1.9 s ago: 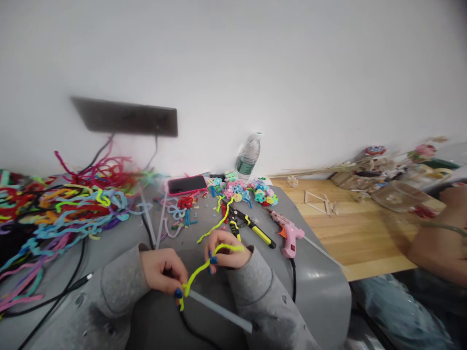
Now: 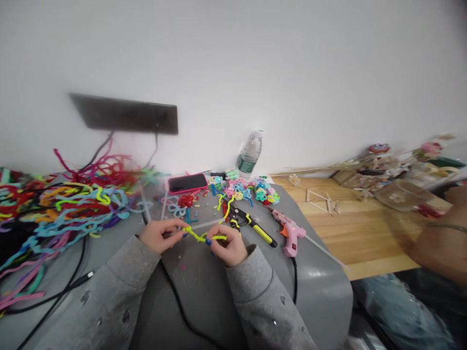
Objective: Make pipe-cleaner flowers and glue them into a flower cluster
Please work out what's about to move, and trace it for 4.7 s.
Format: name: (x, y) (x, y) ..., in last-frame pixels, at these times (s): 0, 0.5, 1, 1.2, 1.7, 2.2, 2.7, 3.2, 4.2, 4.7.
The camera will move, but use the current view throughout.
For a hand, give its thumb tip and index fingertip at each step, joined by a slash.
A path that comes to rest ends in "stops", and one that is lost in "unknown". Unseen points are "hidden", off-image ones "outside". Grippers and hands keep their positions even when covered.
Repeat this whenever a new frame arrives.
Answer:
neon yellow pipe cleaner: (198, 238) (195, 255) (193, 230) (193, 235) (190, 259) (192, 230) (193, 245) (191, 256) (202, 235) (201, 233)
translucent hot glue stick: (204, 226) (206, 263) (203, 223) (202, 233) (208, 262) (204, 226) (203, 242) (207, 263) (216, 224) (216, 225)
left hand: (184, 233)/(188, 228) (185, 263)/(186, 264) (182, 232)/(186, 227) (184, 237)/(188, 234) (182, 260)/(183, 262) (184, 234)/(184, 233) (185, 248)/(183, 249) (182, 254)/(185, 256) (198, 243)/(199, 243) (197, 238)/(194, 237)
right hand: (204, 241)/(208, 243) (206, 235)/(208, 240) (199, 245)/(201, 249) (202, 243)/(202, 247) (203, 246)/(199, 251) (202, 238)/(195, 239) (203, 234)/(203, 236) (204, 248)/(198, 249) (210, 232)/(211, 241) (208, 231)/(208, 234)

